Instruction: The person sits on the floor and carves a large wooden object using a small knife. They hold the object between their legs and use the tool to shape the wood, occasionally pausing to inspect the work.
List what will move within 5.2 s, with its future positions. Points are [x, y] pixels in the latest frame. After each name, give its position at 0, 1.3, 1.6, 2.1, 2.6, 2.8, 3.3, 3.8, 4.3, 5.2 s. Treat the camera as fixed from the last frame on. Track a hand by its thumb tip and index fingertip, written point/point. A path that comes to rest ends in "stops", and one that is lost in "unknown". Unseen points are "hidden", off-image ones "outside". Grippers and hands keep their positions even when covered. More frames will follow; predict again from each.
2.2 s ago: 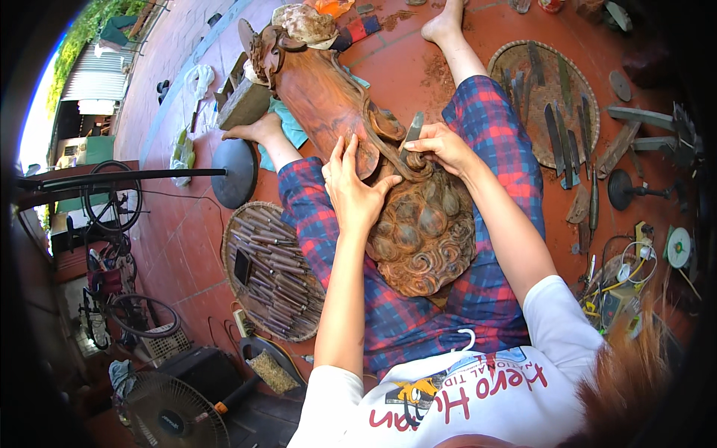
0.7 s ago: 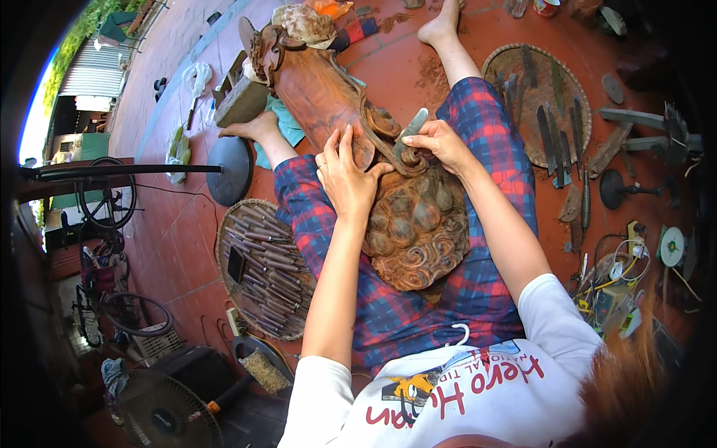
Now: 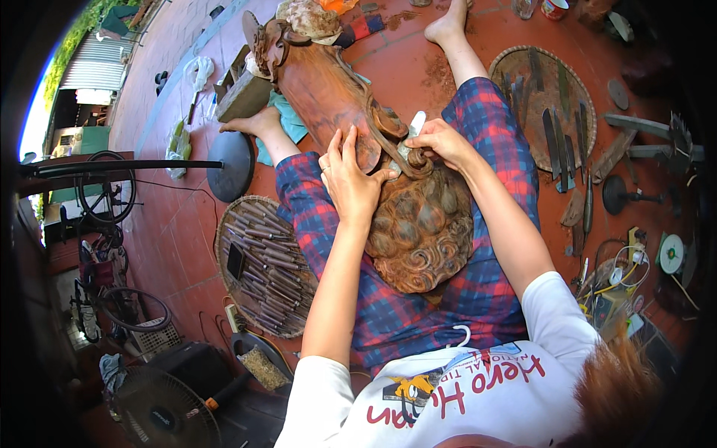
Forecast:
small flat metal carving knife: [411, 134] [416, 129] [415, 131] [415, 129] [416, 131] [427, 133] [422, 133] stops
left hand: [391, 174]/[351, 129] [393, 167]/[352, 125] [395, 169]/[355, 128] [396, 170]/[355, 126] [387, 167]/[354, 129] [367, 184]/[366, 178] [418, 213]/[401, 188] [388, 211]/[377, 198] [378, 214]/[368, 202] [384, 163]/[359, 130]
right hand: [404, 141]/[414, 148] [409, 137]/[409, 144] [410, 137]/[413, 147] [412, 136]/[415, 143] [415, 132]/[414, 137] [431, 123]/[423, 126] [423, 122]/[417, 127] [426, 121]/[419, 122] [416, 132]/[412, 130] [409, 139]/[404, 136]

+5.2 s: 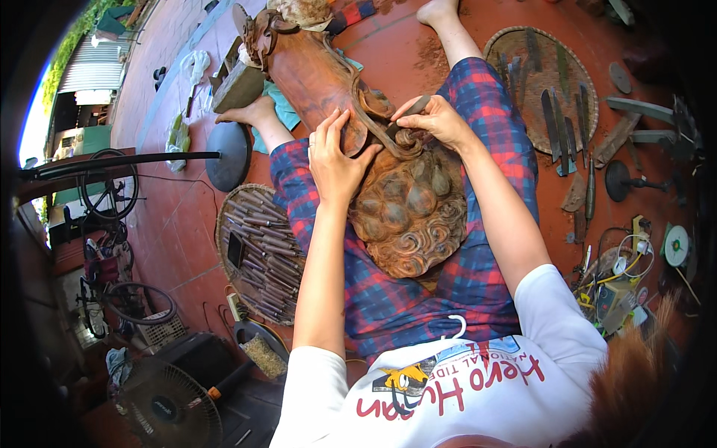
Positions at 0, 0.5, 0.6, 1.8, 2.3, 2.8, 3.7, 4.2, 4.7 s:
small flat metal carving knife: [410, 113] [411, 113] [413, 112] [415, 113] [416, 111] [423, 102] [412, 104] stops
large carved wooden statue: [361, 136] [360, 136] [362, 135] [354, 139] [354, 139] [354, 139] [355, 134] [357, 135] [349, 125]
left hand: [374, 145]/[346, 113] [375, 144]/[344, 112] [376, 146]/[346, 113] [460, 213]/[444, 181] [496, 135]/[449, 97] [420, 144]/[400, 121] [377, 138]/[350, 107] [379, 147]/[352, 112] [378, 143]/[349, 111]
right hand: [399, 121]/[394, 118] [401, 118]/[398, 115] [402, 119]/[398, 116] [411, 110]/[408, 107] [409, 115]/[409, 112] [417, 103]/[412, 101] [406, 108]/[402, 106] [406, 118]/[402, 116] [405, 114]/[401, 114]

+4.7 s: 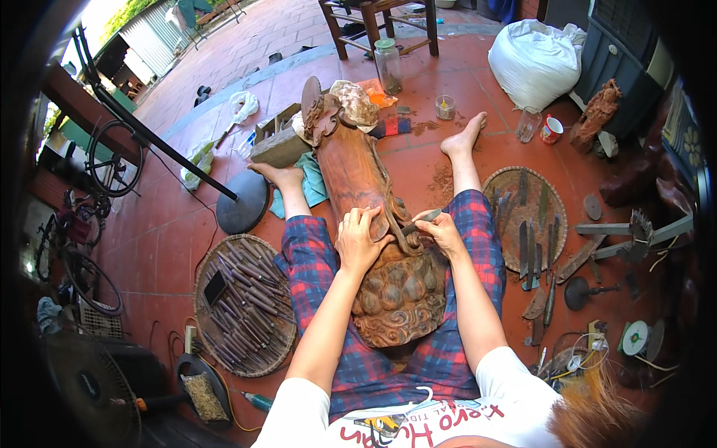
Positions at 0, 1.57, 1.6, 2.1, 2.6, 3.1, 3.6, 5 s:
small flat metal carving knife: [422, 220] [420, 220] [421, 222] [424, 220] [420, 222] [421, 222] [419, 222] [418, 236]
left hand: [389, 240]/[377, 207] [392, 237]/[375, 211] [391, 236]/[373, 211] [409, 295]/[401, 276] [408, 292]/[406, 278] [407, 292]/[405, 276] [418, 269]/[394, 246] [473, 275]/[448, 232]

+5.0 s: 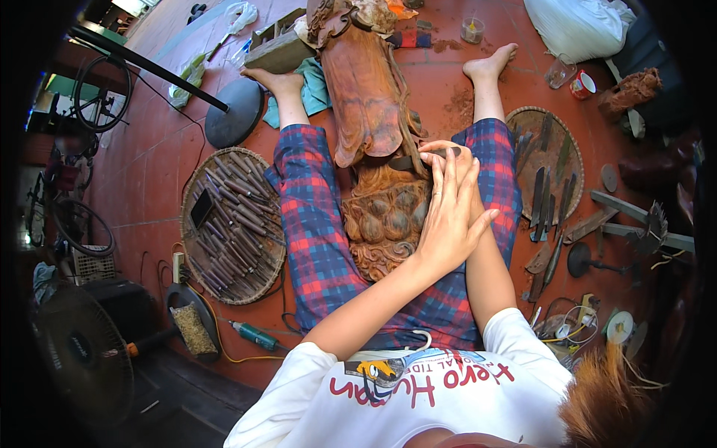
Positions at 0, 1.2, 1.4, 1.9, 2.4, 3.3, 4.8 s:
left hand: [493, 214]/[473, 159] [453, 230]/[450, 204] [449, 228]/[447, 214] [447, 226]/[446, 216] [447, 227]/[445, 217] [445, 227]/[444, 218] [480, 225]/[446, 164]

